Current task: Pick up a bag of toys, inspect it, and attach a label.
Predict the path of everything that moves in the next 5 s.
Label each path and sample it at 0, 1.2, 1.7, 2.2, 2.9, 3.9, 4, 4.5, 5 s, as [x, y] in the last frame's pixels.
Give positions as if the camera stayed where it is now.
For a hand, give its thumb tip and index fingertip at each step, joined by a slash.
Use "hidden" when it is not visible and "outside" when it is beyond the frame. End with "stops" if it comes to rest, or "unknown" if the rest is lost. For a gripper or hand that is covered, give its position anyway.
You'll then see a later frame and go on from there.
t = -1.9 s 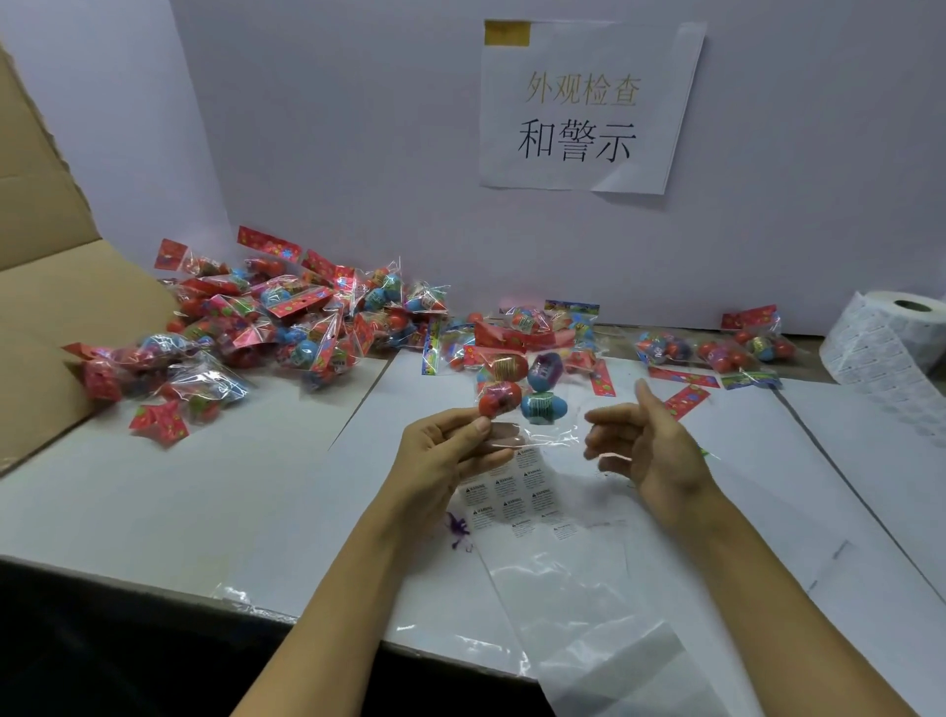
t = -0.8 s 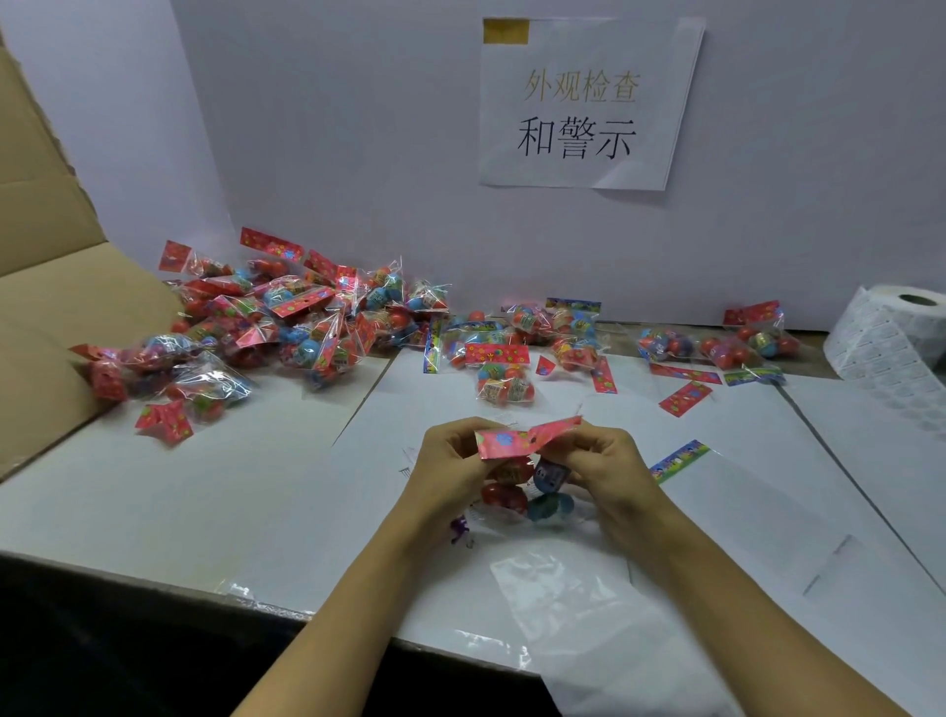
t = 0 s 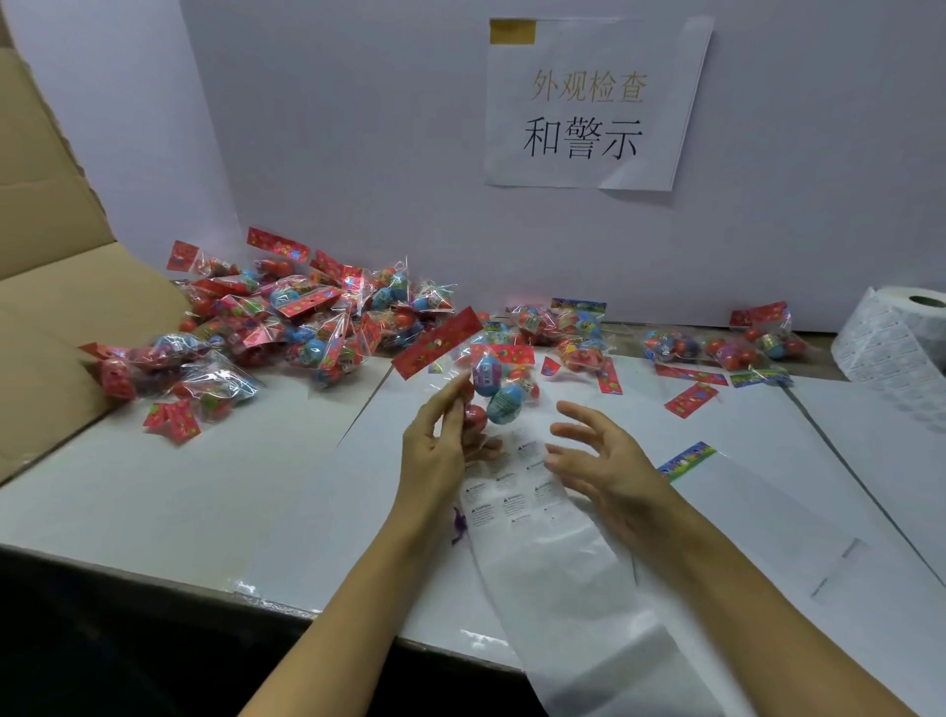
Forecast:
bag of toy eggs with red header (purple, blue, red eggs): [480, 384] [482, 398] [495, 403] [503, 404] [475, 435] [484, 381] [483, 380] [492, 386] [492, 387]
strip of backing paper with white labels: [562, 569] [572, 553] [555, 553] [564, 553] [581, 560] stops
small white warning label: hidden hidden hidden hidden [601, 410] [559, 415] [552, 414] [534, 432] [543, 429]
left hand: [462, 393]/[466, 361] [512, 437]/[451, 352] [530, 455]/[445, 350] [535, 454]/[451, 354] [470, 400]/[422, 379] [509, 425]/[523, 424] [523, 429]/[526, 424] [536, 430]/[536, 424] [525, 430]/[533, 405]
right hand: [536, 455]/[550, 405] [537, 459]/[537, 446] [532, 461]/[535, 442] [540, 452]/[538, 450] [616, 414]/[604, 400] [569, 406]/[605, 369] [570, 412]/[610, 367] [519, 459]/[545, 401] [541, 437]/[549, 445]

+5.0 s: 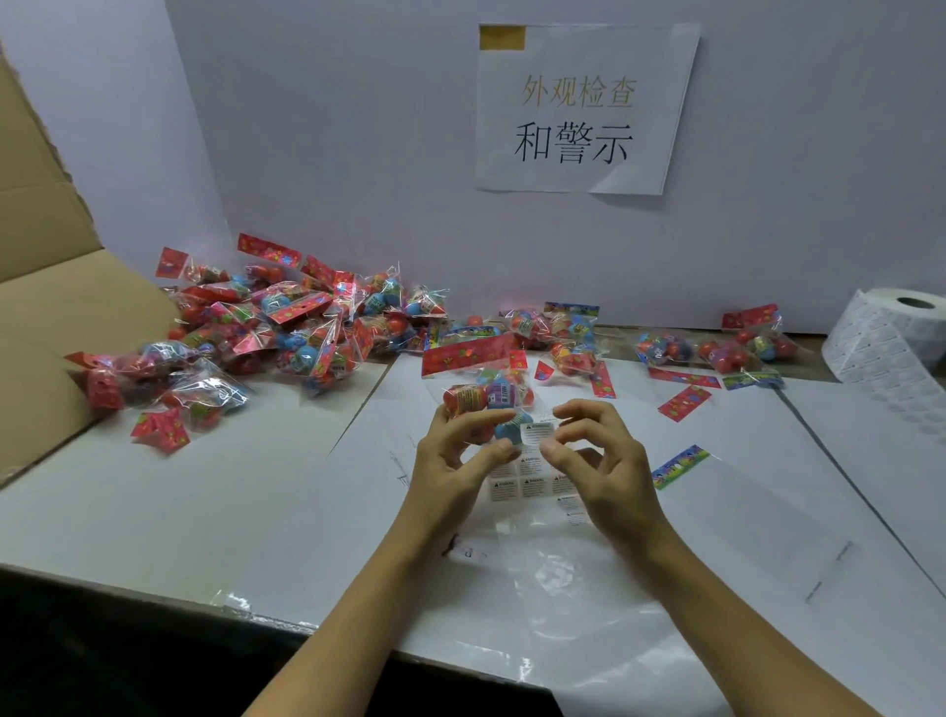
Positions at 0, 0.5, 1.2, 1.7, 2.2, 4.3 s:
bag of toy eggs with red header (purple, blue, red eggs): [485, 393] [492, 398] [499, 403] [491, 404] [499, 408] hidden
left hand: [519, 436]/[527, 411] [530, 444]/[528, 415] [532, 451]/[528, 406] [506, 425]/[508, 398] [516, 453]/[521, 405] [523, 452]/[522, 437]
right hand: [535, 443]/[543, 451] [533, 447]/[537, 453] [584, 411]/[577, 436] [529, 443]/[526, 433] [559, 431]/[535, 443] [678, 486]/[677, 503]

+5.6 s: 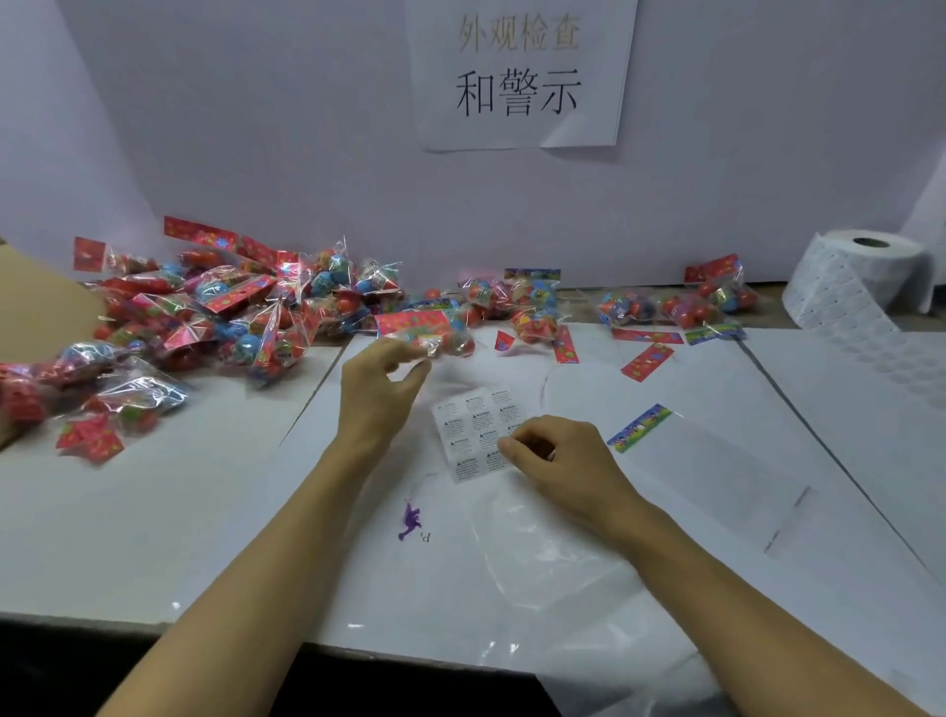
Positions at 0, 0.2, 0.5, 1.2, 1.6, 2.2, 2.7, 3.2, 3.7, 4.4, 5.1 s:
bag of toy eggs with red header (blue, orange, red eggs): [429, 334] [439, 315] [490, 378] [490, 413] [496, 449] [518, 433] [487, 387] [489, 386] [517, 392] [509, 397] [494, 393]
left hand: [426, 365]/[422, 352] [435, 361]/[431, 344] [485, 430]/[486, 412] [468, 379]/[477, 390] [484, 419]/[484, 425] [500, 423]/[484, 408] [476, 414]/[462, 386] [478, 412]/[461, 384] [476, 412]/[501, 409] [481, 421]/[482, 415] [492, 435]/[498, 429]
right hand: [503, 442]/[507, 456] [506, 436]/[507, 437] [557, 395]/[530, 406] [505, 419]/[500, 397] [509, 417]/[499, 438] [531, 392]/[526, 424] [515, 416]/[511, 397] [519, 415]/[514, 395] [541, 412]/[520, 407] [525, 415]/[509, 403] [503, 424]/[496, 434]

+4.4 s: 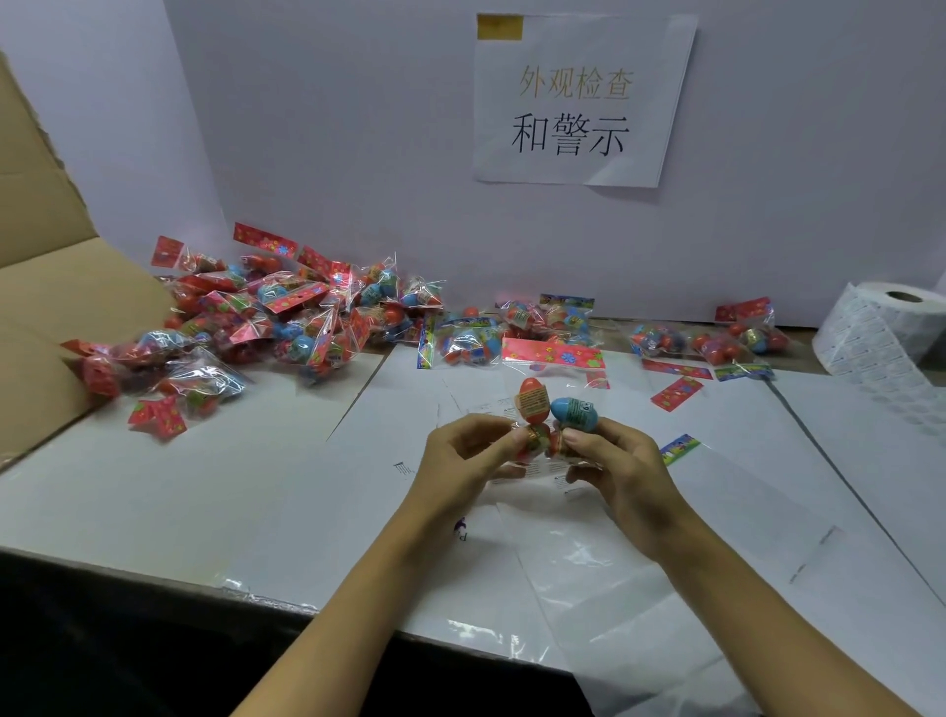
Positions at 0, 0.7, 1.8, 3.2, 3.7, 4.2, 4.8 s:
bag of toy eggs with red header (blue, orange, red eggs): [551, 411] [539, 405] [542, 382] [547, 395] [536, 384] [535, 380] [535, 447]
left hand: [523, 430]/[522, 426] [533, 445]/[537, 440] [514, 422]/[526, 424] [534, 434]/[533, 433] [513, 423]/[525, 422] [501, 420]/[529, 418] [520, 416]/[529, 434]
right hand: [563, 430]/[549, 417] [547, 434]/[535, 445] [564, 416]/[579, 443] [554, 434]/[538, 405] [557, 424]/[549, 452] [581, 402]/[547, 438] [557, 424]/[547, 424]

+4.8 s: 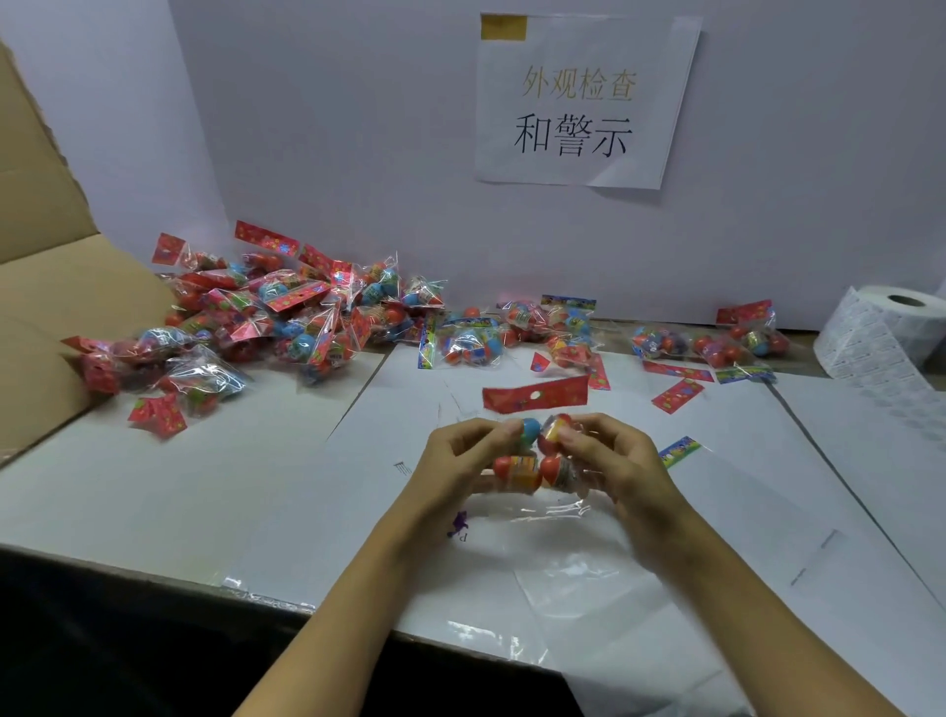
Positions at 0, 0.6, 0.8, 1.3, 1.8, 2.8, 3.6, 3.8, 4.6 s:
bag of toy eggs with red header (blue, orange, red eggs): [537, 448] [533, 470] [506, 437] [480, 414] [452, 373] [447, 397] [466, 389] stops
strip of backing paper with white labels: [579, 582] [579, 582] [579, 582] [579, 582] [556, 570] [561, 536] [569, 540] stops
left hand: [522, 416]/[531, 435] [527, 445]/[531, 452] [498, 413]/[475, 379] [516, 429]/[490, 375] [541, 450]/[490, 358] [529, 459]/[452, 366] [537, 469]/[470, 365] stops
right hand: [559, 425]/[548, 425] [549, 434]/[537, 471] [586, 399]/[554, 417] [582, 424]/[578, 419] [550, 473]/[559, 412] [548, 443]/[563, 435] [536, 462]/[542, 459] stops

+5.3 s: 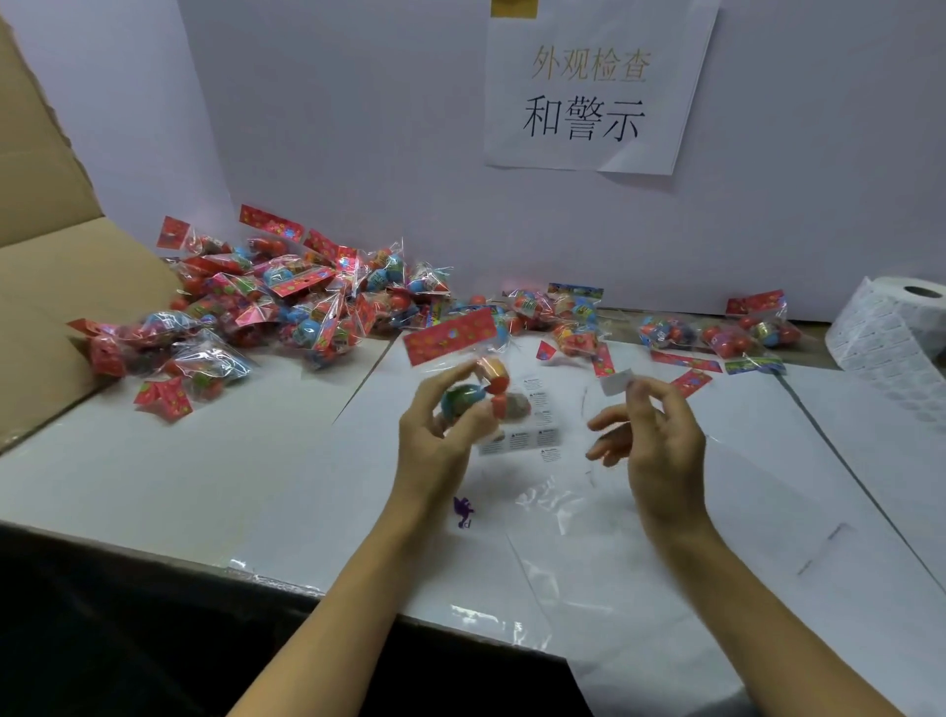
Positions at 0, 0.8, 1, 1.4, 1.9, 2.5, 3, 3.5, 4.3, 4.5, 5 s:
bag of toy eggs with red header (blue, orange, red eggs): [473, 384] [523, 447] [527, 446] [516, 420] [526, 421] [531, 430] [537, 442] [544, 425] [495, 379] [499, 381] [510, 390]
small white warning label: [616, 381] [617, 396] [623, 390] [604, 397] [542, 433] [552, 432] [664, 364] [675, 360] [538, 421] [542, 426] [553, 424]
left hand: [490, 395]/[477, 359] [504, 421]/[524, 390] [495, 426]/[533, 418] [523, 433]/[537, 415] [535, 424]/[550, 426] [546, 440]/[556, 426] [548, 440]/[520, 361] [556, 455]/[541, 364] [528, 423]/[530, 422] [532, 428]/[532, 427] [526, 439]/[538, 387]
right hand: [638, 375]/[621, 379] [623, 384]/[562, 380] [634, 381]/[574, 373] [621, 389]/[607, 347] [542, 442]/[590, 378] [549, 438]/[554, 438] [561, 419]/[642, 357] [601, 391]/[655, 359] [544, 427]/[536, 424] [551, 430]/[557, 428] [565, 428]/[567, 439]

